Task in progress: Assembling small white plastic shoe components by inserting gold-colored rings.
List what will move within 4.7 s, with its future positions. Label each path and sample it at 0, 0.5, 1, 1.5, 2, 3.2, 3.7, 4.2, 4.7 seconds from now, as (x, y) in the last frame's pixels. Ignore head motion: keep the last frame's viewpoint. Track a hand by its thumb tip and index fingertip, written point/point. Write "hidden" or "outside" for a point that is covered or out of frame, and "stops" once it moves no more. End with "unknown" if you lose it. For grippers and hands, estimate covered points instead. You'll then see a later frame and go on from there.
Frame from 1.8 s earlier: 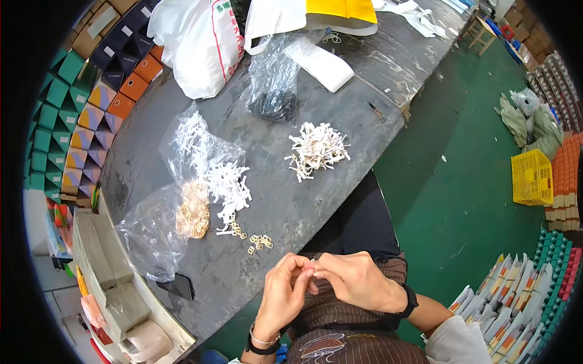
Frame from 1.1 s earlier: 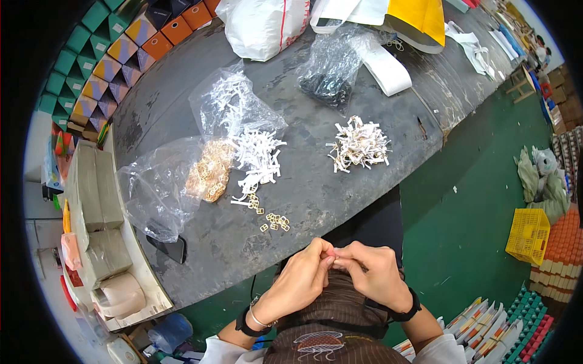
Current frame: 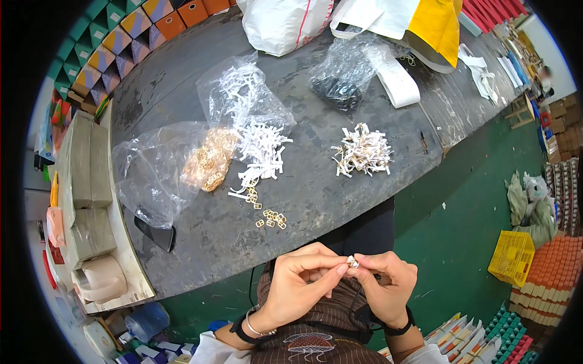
white strip with gold buckle: (353, 262) (351, 269) (354, 270) (350, 270) (345, 266) (343, 267) (343, 266) (346, 270) (345, 272)
left hand: (343, 267)/(350, 258) (342, 271)/(347, 268) (342, 274)/(345, 273) (341, 271)/(350, 269) (335, 267)/(339, 261) (330, 271)/(335, 262) (330, 268)/(335, 264) (332, 272)/(337, 266) (328, 270)/(335, 269)
right hand: (351, 267)/(357, 259) (352, 272)/(354, 267) (351, 272)/(350, 271) (356, 269)/(353, 257) (356, 267)/(345, 250) (349, 277)/(356, 274) (352, 274)/(361, 268) (352, 275)/(360, 264) (346, 276)/(348, 265)

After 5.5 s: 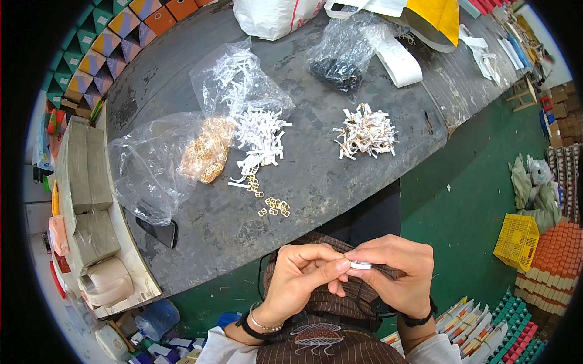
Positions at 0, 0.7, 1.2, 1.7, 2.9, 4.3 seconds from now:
right hand: (354, 266)/(352, 251) (357, 266)/(363, 259) (359, 270)/(365, 264) (361, 273)/(368, 268) (360, 268)/(353, 261) (365, 257)/(363, 246)

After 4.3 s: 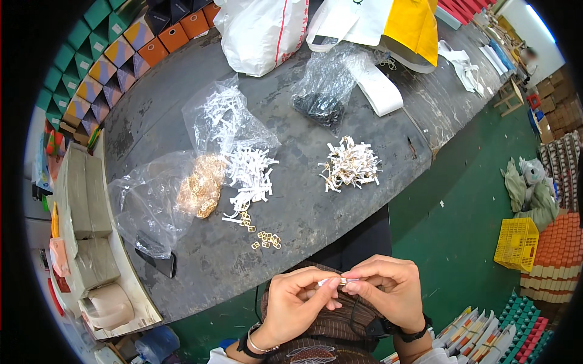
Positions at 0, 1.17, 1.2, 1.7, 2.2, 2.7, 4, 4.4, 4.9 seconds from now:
white strip with gold buckle: (342, 282) (337, 310) (339, 309) (338, 280) (344, 278) (339, 278) (325, 277) (322, 279) (326, 283)
left hand: (334, 279)/(342, 278) (332, 313)/(347, 306) (334, 312)/(348, 305) (332, 279)/(340, 271) (336, 280)/(346, 274) (329, 281)/(337, 275) (320, 275)/(326, 277) (314, 277)/(315, 278) (314, 283)/(316, 283)
right hand: (350, 284)/(347, 274) (345, 311)/(349, 297) (346, 310)/(350, 296) (346, 284)/(346, 275) (354, 277)/(351, 275) (348, 278)/(347, 273) (334, 274)/(331, 264) (330, 279)/(335, 283) (335, 282)/(342, 288)

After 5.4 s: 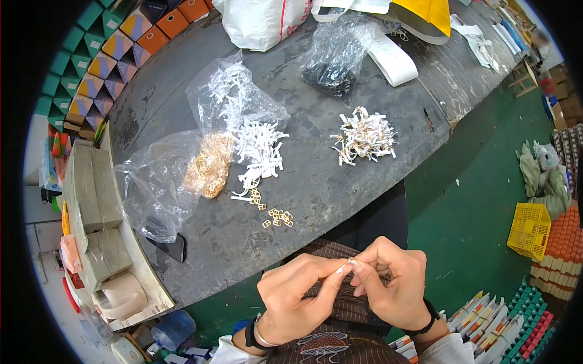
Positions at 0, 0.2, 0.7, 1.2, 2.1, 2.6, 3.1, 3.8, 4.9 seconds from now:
white strip with gold buckle: (349, 263) (351, 268) (349, 283) (355, 277) (360, 289) (357, 253) (376, 262) (370, 249) (376, 249)
left hand: (341, 267)/(342, 262) (346, 269)/(344, 266) (344, 280)/(349, 275) (346, 277)/(350, 272) (354, 280)/(360, 277) (350, 260)/(354, 256) (366, 271)/(363, 260) (362, 260)/(356, 251) (363, 258)/(359, 249)
right hand: (353, 260)/(357, 267) (355, 261)/(359, 266) (357, 280)/(354, 279) (360, 276)/(356, 274) (370, 276)/(378, 264) (360, 285)/(378, 254) (378, 266)/(388, 249) (368, 264)/(378, 253) (374, 259)/(387, 239)

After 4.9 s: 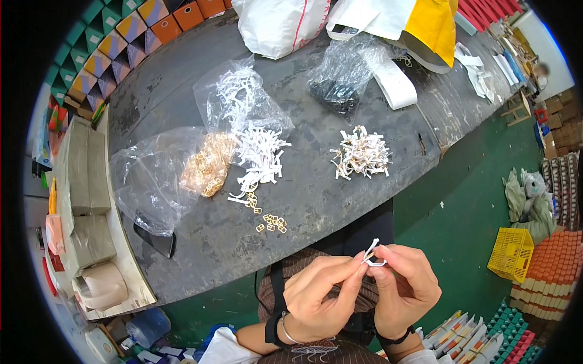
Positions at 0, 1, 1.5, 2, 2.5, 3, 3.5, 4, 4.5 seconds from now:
white strip with gold buckle: (372, 256) (372, 257) (371, 258) (375, 269) (371, 265) (370, 264) (341, 239) hidden hidden
left hand: (359, 263)/(357, 255) (359, 263)/(360, 256) (358, 264)/(358, 259) (362, 274)/(364, 268) (360, 269)/(357, 264) (365, 270)/(360, 268) (329, 255)/(326, 248) (283, 229)/(279, 225) (275, 218)/(276, 221)
right hand: (370, 264)/(383, 247) (370, 268)/(376, 253) (370, 269)/(378, 253) (370, 276)/(373, 245) (373, 267)/(371, 255) (378, 256)/(377, 253) (349, 234)/(346, 231) (384, 140)/(386, 135) (283, 175)/(290, 172)

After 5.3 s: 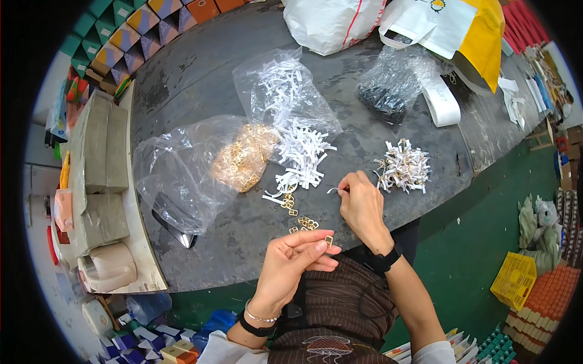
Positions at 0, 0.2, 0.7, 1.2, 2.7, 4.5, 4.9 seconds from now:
small gold buckle: (329, 240) (339, 246) (357, 265) (376, 294) (372, 277) (373, 288) (377, 292)
short white strip: (334, 189) (350, 203) (383, 255) (383, 280) (377, 276) (373, 286) (375, 290)
left hand: (321, 242)/(327, 231) (331, 248)/(340, 237) (352, 265)/(356, 250) (368, 299)/(381, 296) (363, 275)/(370, 263) (363, 285)/(370, 278) (372, 288)/(378, 280)
right hand: (346, 189)/(347, 185) (355, 206)/(358, 206) (387, 258)/(383, 253) (387, 283)/(377, 277) (383, 279)/(381, 275) (378, 283)/(375, 281) (382, 286)/(379, 284)

